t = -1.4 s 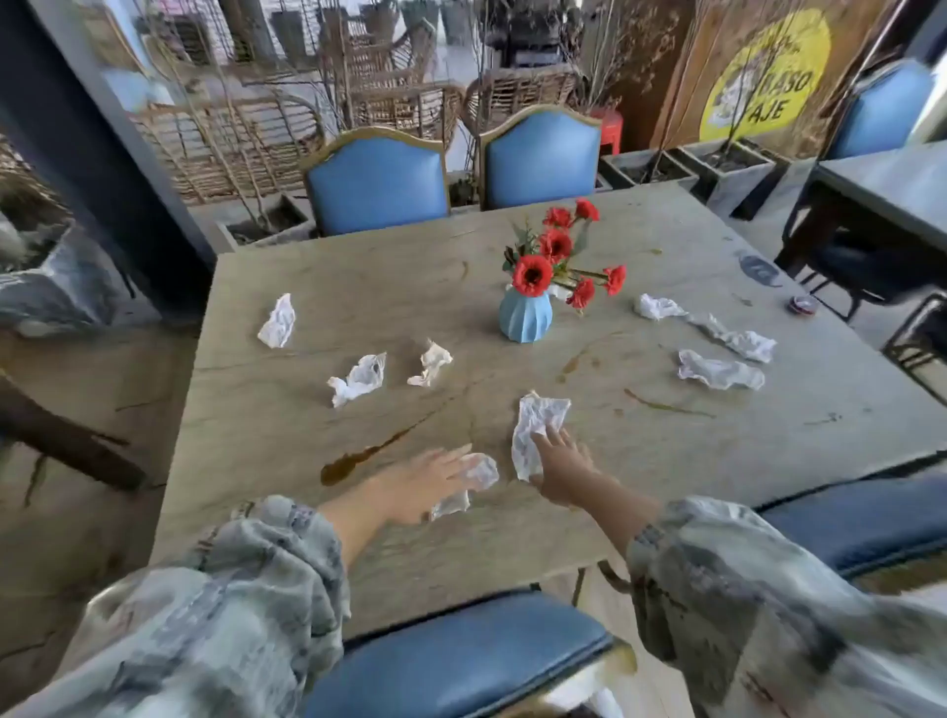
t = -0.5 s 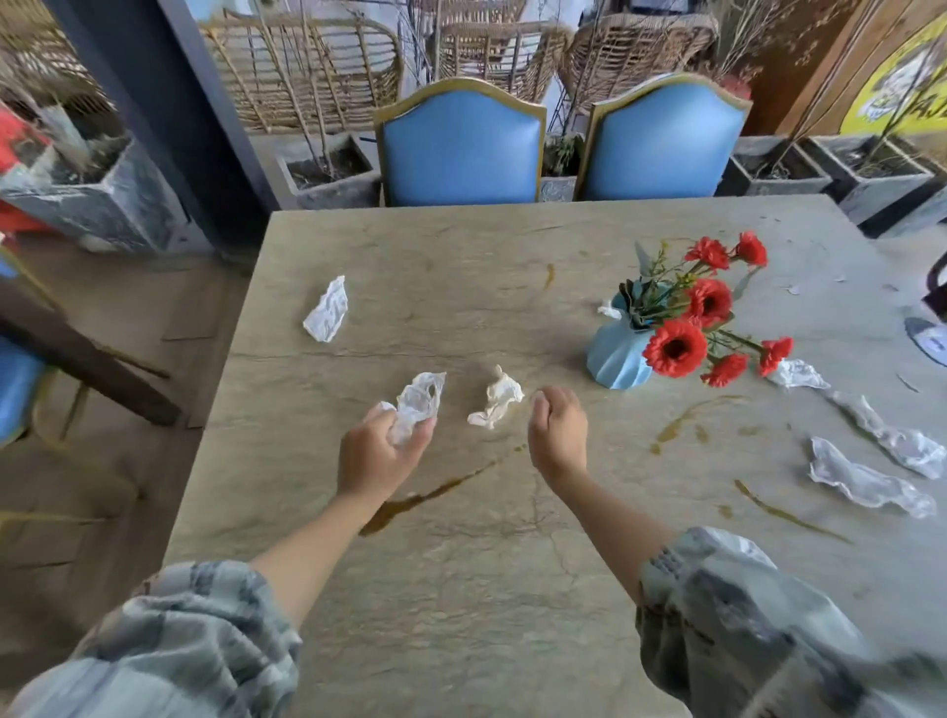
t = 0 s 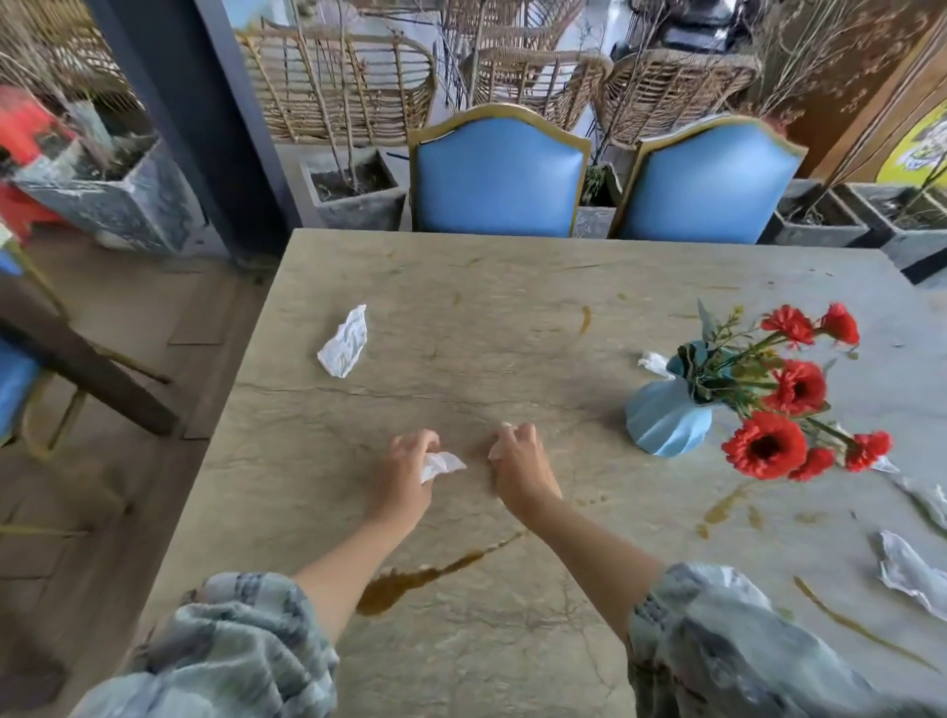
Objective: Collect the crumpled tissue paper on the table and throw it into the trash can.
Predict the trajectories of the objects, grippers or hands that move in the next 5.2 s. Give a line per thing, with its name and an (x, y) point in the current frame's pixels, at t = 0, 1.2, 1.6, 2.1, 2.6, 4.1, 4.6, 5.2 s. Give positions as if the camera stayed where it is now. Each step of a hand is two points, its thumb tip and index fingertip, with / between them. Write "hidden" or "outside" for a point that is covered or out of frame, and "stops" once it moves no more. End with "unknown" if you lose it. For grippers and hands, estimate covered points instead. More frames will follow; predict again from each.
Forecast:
crumpled white tissue: (345, 343) (386, 454) (537, 511) (738, 601) (818, 595) hidden hidden hidden
crumpled white tissue: (914, 574) (914, 574) (914, 574) (914, 574) (883, 561) hidden hidden hidden
crumpled white tissue: (883, 463) (883, 463) (883, 463) (883, 463) (883, 463) outside outside outside
crumpled white tissue: (929, 503) (929, 503) (929, 503) (929, 503) (929, 503) outside outside outside
left hand: (426, 476)/(436, 448) (389, 457)/(400, 441) (594, 520)/(531, 514) (730, 601)/(733, 606) (818, 582)/(809, 585) (945, 510)/(936, 510) outside outside
right hand: (502, 463)/(498, 439) (488, 468)/(502, 478) (616, 573)/(650, 589) (925, 642)/(909, 597) (937, 605)/(941, 580) outside outside outside

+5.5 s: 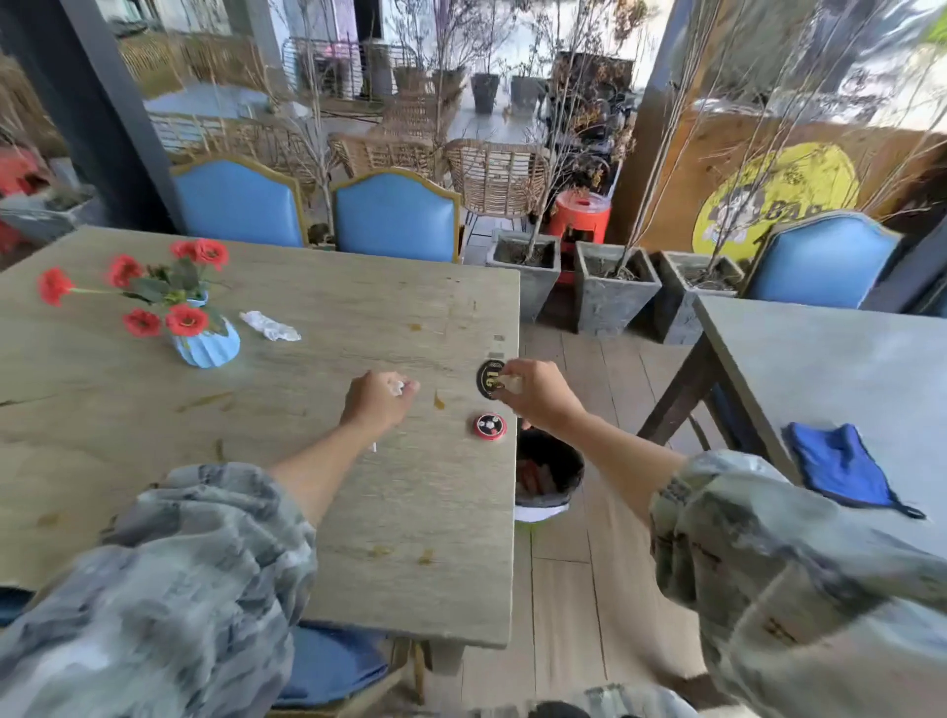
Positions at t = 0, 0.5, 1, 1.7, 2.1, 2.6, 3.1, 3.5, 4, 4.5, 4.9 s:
crumpled white tissue: (509, 382) (456, 358) (392, 336) hidden hidden hidden hidden hidden hidden hidden hidden
crumpled white tissue: (271, 326) (271, 326) (271, 326) (270, 331) (281, 345) (375, 337) (487, 346) (581, 368) (583, 424) (581, 450) hidden
left hand: (416, 381)/(407, 388) (357, 352)/(359, 385) (322, 378)/(322, 377) (346, 365)/(347, 350) (343, 368)/(342, 354) (355, 371)/(354, 352) (463, 337)/(450, 364) (528, 367)/(538, 373) (546, 404)/(541, 412) (549, 424)/(539, 434) (556, 376)/(554, 373)
right hand: (497, 395)/(502, 389) (446, 364)/(453, 361) (390, 339)/(388, 342) (286, 322)/(266, 313) (292, 348)/(286, 341) (383, 328)/(372, 325) (494, 341)/(486, 338) (587, 367)/(592, 366) (579, 397)/(583, 413) (587, 410)/(587, 431) (585, 354)/(584, 365)

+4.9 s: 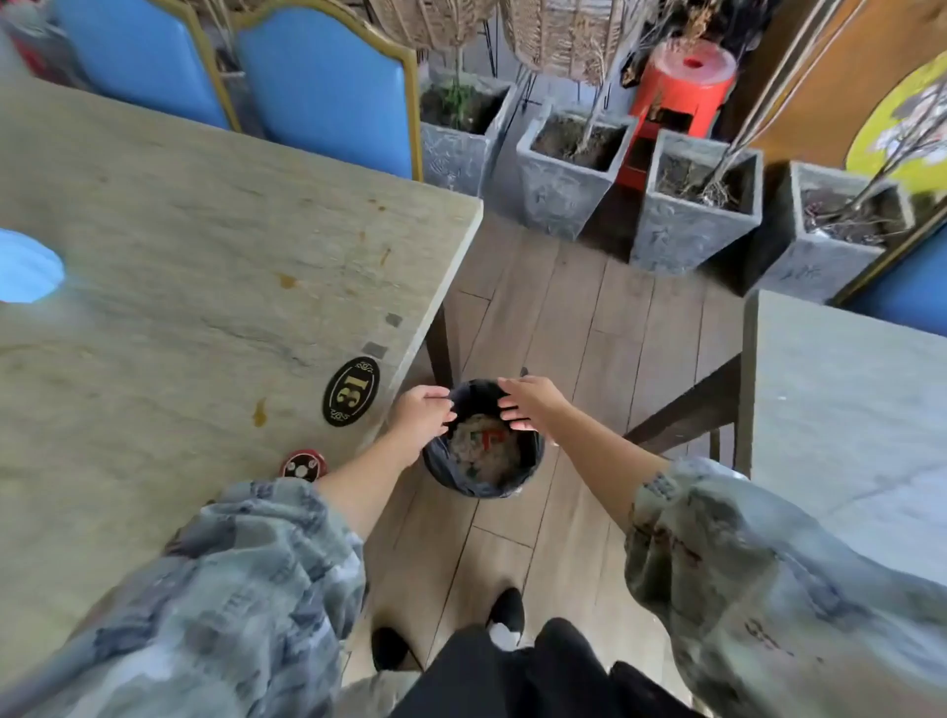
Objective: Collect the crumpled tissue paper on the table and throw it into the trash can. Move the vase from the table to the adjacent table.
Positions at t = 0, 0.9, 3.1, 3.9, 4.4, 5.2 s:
blue vase with red flowers: (22, 266) (22, 266) (53, 280) (394, 377) (863, 513) (826, 443)
left hand: (445, 402)/(448, 394) outside outside (249, 483)/(225, 407) (645, 581)/(639, 481) (726, 423)/(735, 370)
right hand: (497, 380)/(497, 391) (84, 415)/(99, 426) (23, 325)/(20, 262) (297, 482)/(381, 414) (833, 641)/outside (817, 471)/(889, 469)

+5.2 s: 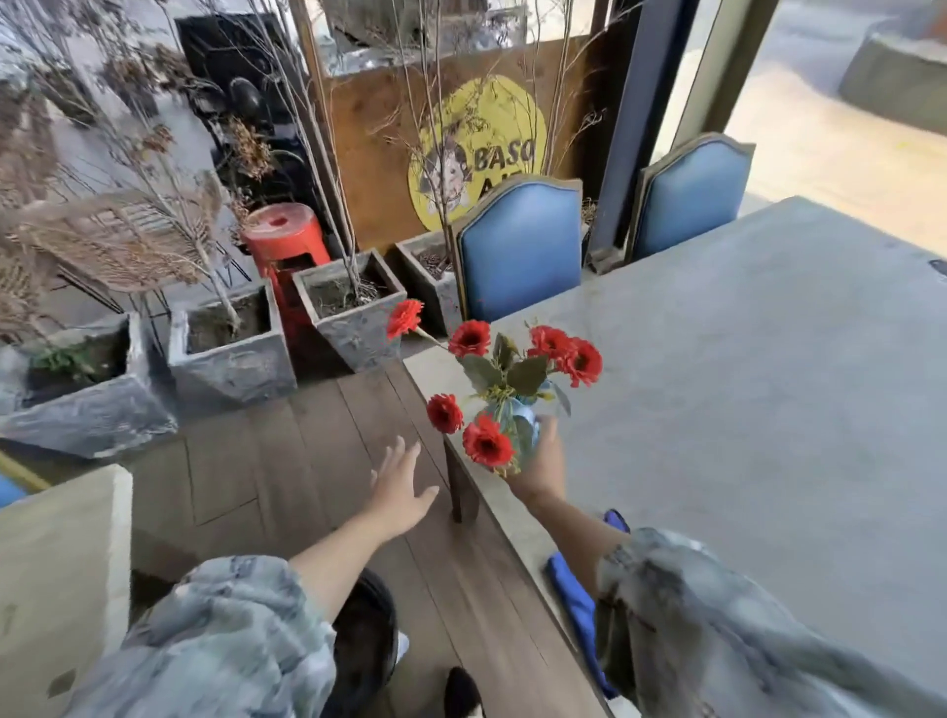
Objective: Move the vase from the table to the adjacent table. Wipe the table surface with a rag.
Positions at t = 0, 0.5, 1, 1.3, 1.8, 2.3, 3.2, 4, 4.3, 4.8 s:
blue vase with red flowers: (512, 426) (500, 450) (494, 420) (494, 420) (494, 420) (494, 420) hidden hidden hidden hidden
blue rag: (580, 600) (580, 600) (580, 600) (632, 606) outside outside outside outside outside outside
left hand: (434, 482)/(414, 438) (461, 512)/(440, 468) (516, 606)/(489, 553) (519, 679)/(485, 620) outside outside outside outside outside outside
right hand: (502, 464)/(529, 428) (508, 456)/(524, 440) (556, 592)/(584, 541) (600, 618)/(597, 572) outside/(471, 691) outside outside outside outside outside

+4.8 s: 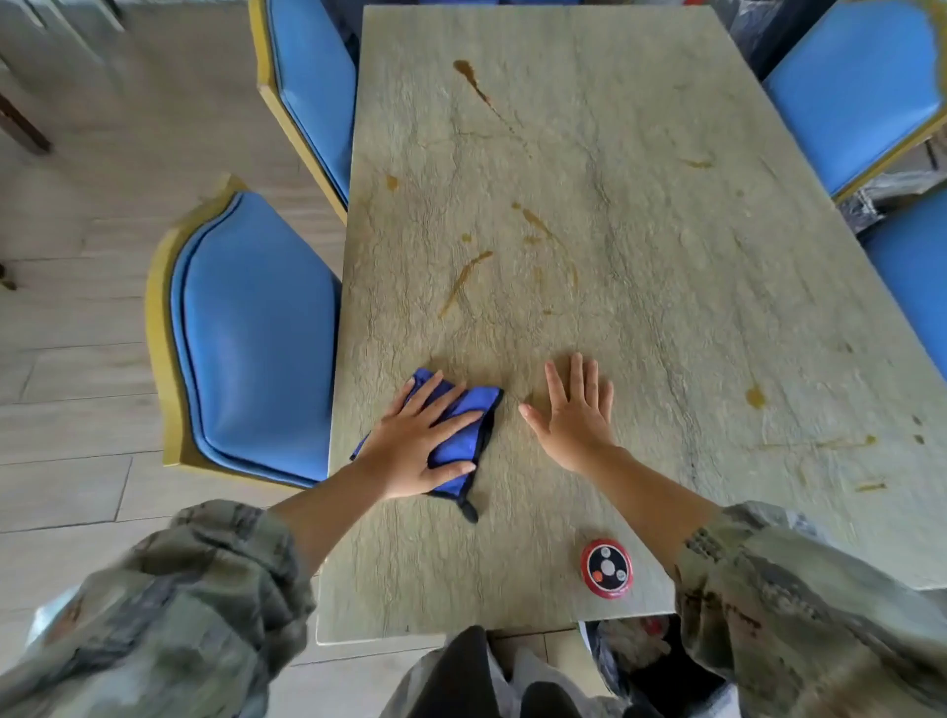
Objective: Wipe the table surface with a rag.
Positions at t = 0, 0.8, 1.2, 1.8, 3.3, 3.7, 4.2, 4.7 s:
blue rag: (436, 434) (417, 419) (400, 563) (514, 567) (590, 446) (625, 421) (656, 426) (694, 461)
left hand: (468, 461)/(474, 409) (456, 423)/(438, 384) (450, 573)/(433, 515) (559, 575)/(529, 517) (635, 470)/(614, 413) (665, 443)/(648, 396) (683, 459)/(686, 416) (715, 497)/(726, 457)
right hand: (525, 402)/(554, 360) (521, 407)/(550, 371) (515, 492)/(520, 448) (692, 531)/(684, 495) (726, 515)/(726, 469) (732, 515)/(731, 471) (738, 515)/(733, 473) (802, 540)/(794, 507)

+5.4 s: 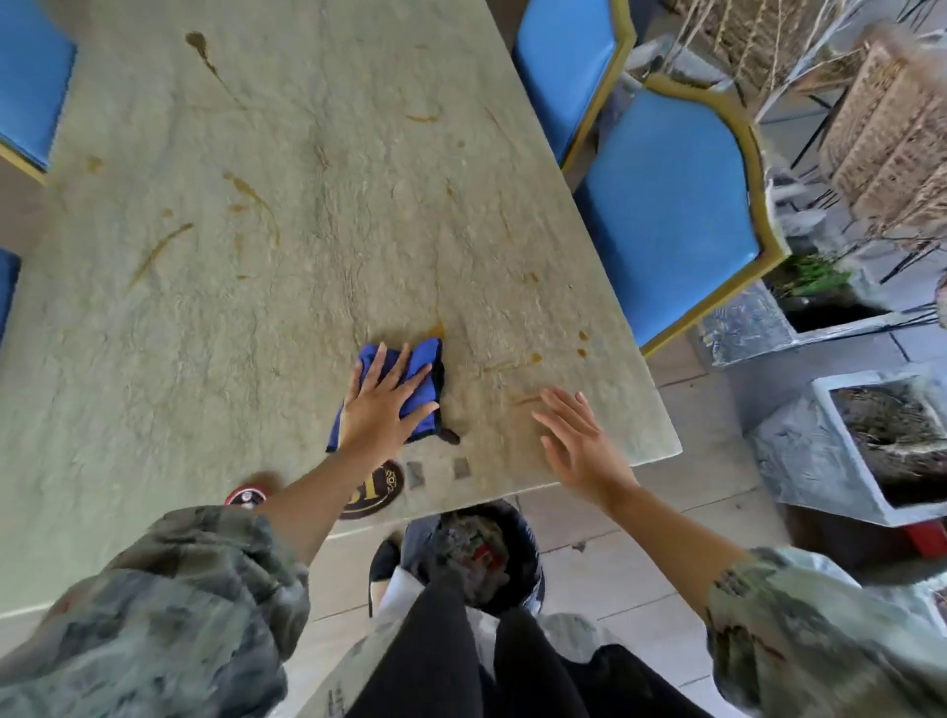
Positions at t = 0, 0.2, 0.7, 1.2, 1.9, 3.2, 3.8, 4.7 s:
blue rag: (392, 394) (422, 425) (423, 416) (471, 443) (549, 428) (507, 400) (558, 323) (584, 406)
left hand: (434, 402)/(422, 364) (466, 419)/(441, 386) (463, 408)/(433, 379) (512, 448)/(485, 415) (589, 422)/(549, 400) (464, 428)/(432, 405) (476, 418)/(424, 413) (510, 459)/(481, 448)
right hand: (546, 432)/(537, 411) (576, 425)/(567, 404) (609, 411)/(606, 385) (599, 416)/(607, 377) (641, 414)/(616, 393) (477, 406)/(457, 365) (531, 326)/(511, 317) (594, 445)/(561, 442)

